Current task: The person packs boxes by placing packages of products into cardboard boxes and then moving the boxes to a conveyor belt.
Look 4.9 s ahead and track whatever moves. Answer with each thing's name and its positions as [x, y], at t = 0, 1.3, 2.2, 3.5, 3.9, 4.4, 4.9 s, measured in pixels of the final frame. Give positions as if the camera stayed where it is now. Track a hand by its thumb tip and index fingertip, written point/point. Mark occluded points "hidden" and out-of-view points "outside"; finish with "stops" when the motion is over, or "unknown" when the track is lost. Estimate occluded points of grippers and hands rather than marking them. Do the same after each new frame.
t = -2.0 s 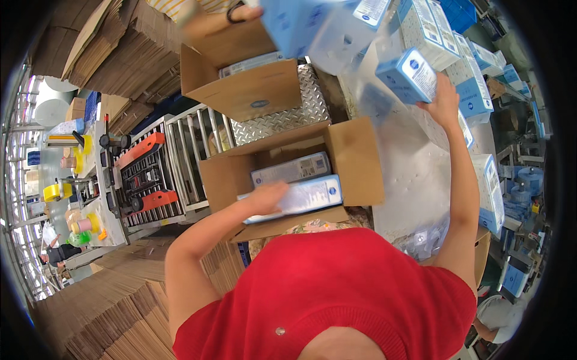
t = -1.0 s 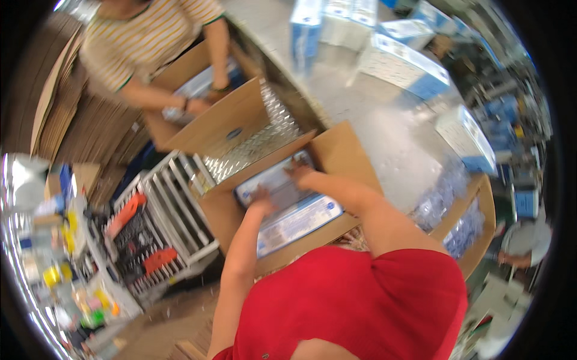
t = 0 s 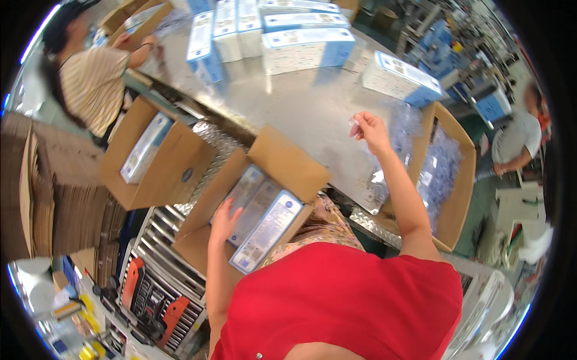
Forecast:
brown cardboard carton: [251, 216] [251, 216] [251, 216] [251, 216] [240, 219] [237, 214] [228, 221]
blue and white tissue pack: [308, 49] [258, 98] [140, 234] [209, 229] [209, 229] [209, 229] hidden
blue and white tissue pack: [305, 21] [306, 36] [222, 86] [227, 195] [220, 204] hidden hidden
left hand: [240, 209]/[233, 199] [268, 101]/[265, 79] [140, 257]/[138, 232] [239, 190]/[237, 170] [232, 258]/[203, 251] [242, 234]/[208, 234] [212, 228]/[196, 226]
right hand: [355, 118]/[350, 122] [310, 48]/[300, 24] [261, 59]/[238, 64] [275, 154]/[263, 133] [266, 192]/[255, 165] [221, 153]/[215, 146] [255, 177]/[253, 153]

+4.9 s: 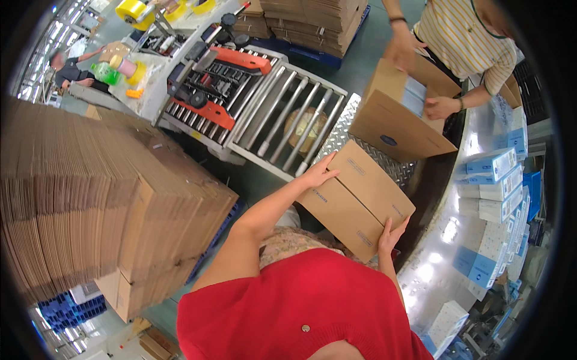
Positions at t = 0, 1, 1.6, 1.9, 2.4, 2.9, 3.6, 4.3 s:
brown cardboard carton: [354, 200] [244, 77] [197, 80] [197, 80] [197, 80] hidden hidden hidden
brown cardboard carton: hidden hidden hidden hidden hidden [333, 149] [389, 193] [396, 168]
left hand: [338, 174]/[335, 152] [268, 71]/[260, 57] [66, 101]/[45, 99] unknown
right hand: [388, 220]/[408, 216] [276, 82]/[300, 71] [347, 157]/[345, 154] [352, 155]/[354, 154] [302, 88]/[369, 6] [419, 166]/[440, 167] [398, 175]/[411, 173] [437, 175]/[440, 169]

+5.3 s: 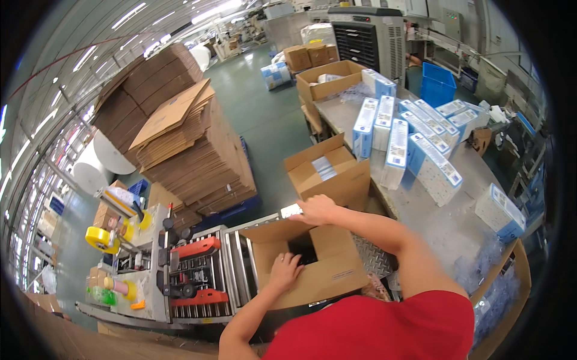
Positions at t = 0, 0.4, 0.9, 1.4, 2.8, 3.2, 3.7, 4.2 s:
brown cardboard carton: [302, 261] [344, 253] [320, 245] [299, 254] [349, 260] stops
blue and white tissue pack: [395, 153] [395, 153] [395, 153] [395, 153] [394, 156] [318, 150] [289, 196] [345, 258]
blue and white tissue pack: [435, 169] [435, 169] [435, 169] [435, 169] [442, 198] [427, 158] [348, 267] [350, 288]
left hand: [301, 265]/[300, 257] [272, 262]/[271, 264] [249, 285]/[249, 272] [257, 277]/[241, 260] [382, 144]/[374, 146] [291, 145]/[300, 142] [270, 209]/[269, 195] [332, 272]/[350, 258]
right hand: [292, 219]/[303, 206] [377, 217]/[383, 206] [392, 212]/[384, 217] [348, 241]/[351, 217] [444, 210]/[449, 188] [432, 189]/[434, 165] [362, 271]/[345, 260] [355, 294]/[347, 285]

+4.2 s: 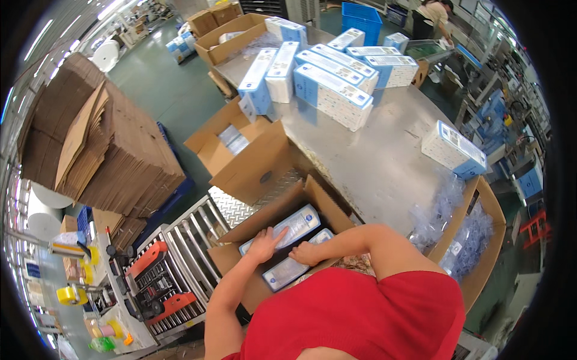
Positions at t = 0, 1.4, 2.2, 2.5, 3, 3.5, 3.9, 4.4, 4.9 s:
blue and white tissue pack: [298, 260] hidden [304, 250] stops
blue and white tissue pack: [282, 71] [285, 93] [220, 103] [189, 145] [176, 163] [198, 149] [217, 169] [229, 168] [277, 165]
blue and white tissue pack: [332, 96] [366, 133] [359, 136] [355, 141] [355, 141] [363, 141] stops
left hand: [273, 248]/[286, 229] [290, 110]/[272, 84] [193, 111]/[208, 95] [165, 163]/[177, 143] [154, 185]/[166, 164] [173, 169]/[187, 148] [193, 169]/[210, 150] [203, 170]/[220, 160] [247, 174]/[227, 144]
right hand: [307, 262]/[296, 255] [361, 153]/[366, 128] [363, 151]/[369, 126] [357, 152]/[364, 127] [358, 150]/[365, 125] [272, 144]/[257, 126] [213, 174]/[215, 169] [211, 173]/[214, 168] [297, 167]/[279, 160]

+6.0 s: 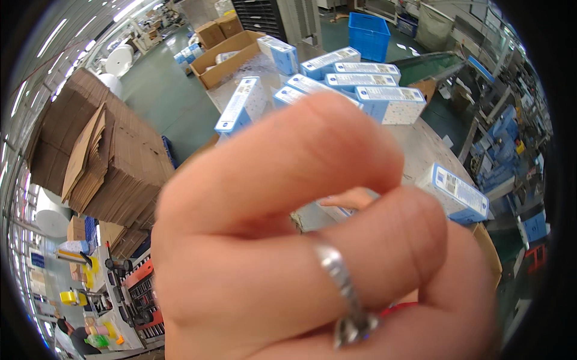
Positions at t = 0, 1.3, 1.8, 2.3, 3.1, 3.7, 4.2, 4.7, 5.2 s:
blue and white tissue pack: hidden [352, 186] [352, 192] [288, 175] [202, 272] [258, 263] [263, 258] [256, 263] [256, 263]
blue and white tissue pack: [241, 108] [264, 129] [216, 132] [225, 279] [279, 293] [269, 297] stops
small clear plastic bag: hidden hidden hidden hidden hidden hidden [388, 265] [404, 248] [255, 265]
left hand: [359, 235]/[404, 224] [269, 125]/[244, 108] [199, 166]/[179, 141] [224, 281]/[215, 256] [283, 267]/[279, 258] [270, 284]/[260, 277] [266, 277]/[260, 266] [252, 276]/[247, 263] [264, 267]/[261, 249]
right hand: [329, 201]/[336, 163] [344, 202]/[349, 176] [346, 202]/[347, 174] [322, 199]/[330, 157] [249, 276]/[230, 245] [276, 270]/[267, 260] [283, 257]/[284, 252] [404, 246]/[404, 243] [283, 247]/[281, 247]

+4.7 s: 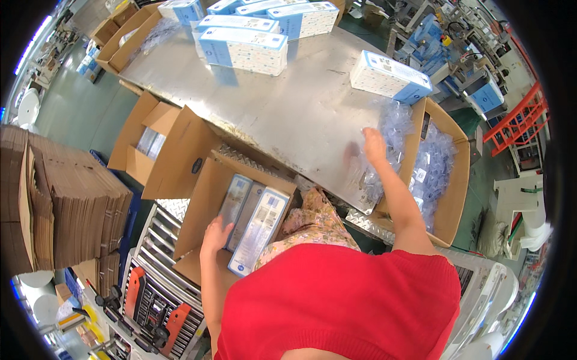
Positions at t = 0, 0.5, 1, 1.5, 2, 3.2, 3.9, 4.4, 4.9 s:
brown cardboard carton: [236, 220] [236, 220] [236, 220] [236, 220] [236, 220] [236, 220] [234, 234] [247, 219] [235, 231]
blue and white tissue pack: [243, 50] [243, 50] [241, 48] [260, 91] [240, 115] [243, 221] stops
blue and white tissue pack: [238, 24] [238, 24] [238, 24] [238, 24] [235, 38] [211, 92] [220, 205] [228, 198] hidden
small clear plastic bag: [366, 135] [230, 186] hidden hidden hidden hidden hidden hidden hidden
left hand: [231, 226]/[220, 216] [239, 200]/[227, 183] [228, 230]/[220, 223] [252, 128]/[238, 95] [236, 132]/[226, 108] [257, 225]/[234, 209] [232, 271]/[213, 264] [275, 249]/[240, 231] [237, 244]/[206, 256]
right hand: [365, 137]/[363, 134] [249, 167]/[247, 168] [248, 80]/[253, 58] [287, 94]/[279, 68] [250, 47]/[254, 29] [231, 58]/[209, 68] [231, 208]/[207, 205] [264, 162]/[258, 139] [212, 170]/[206, 163]

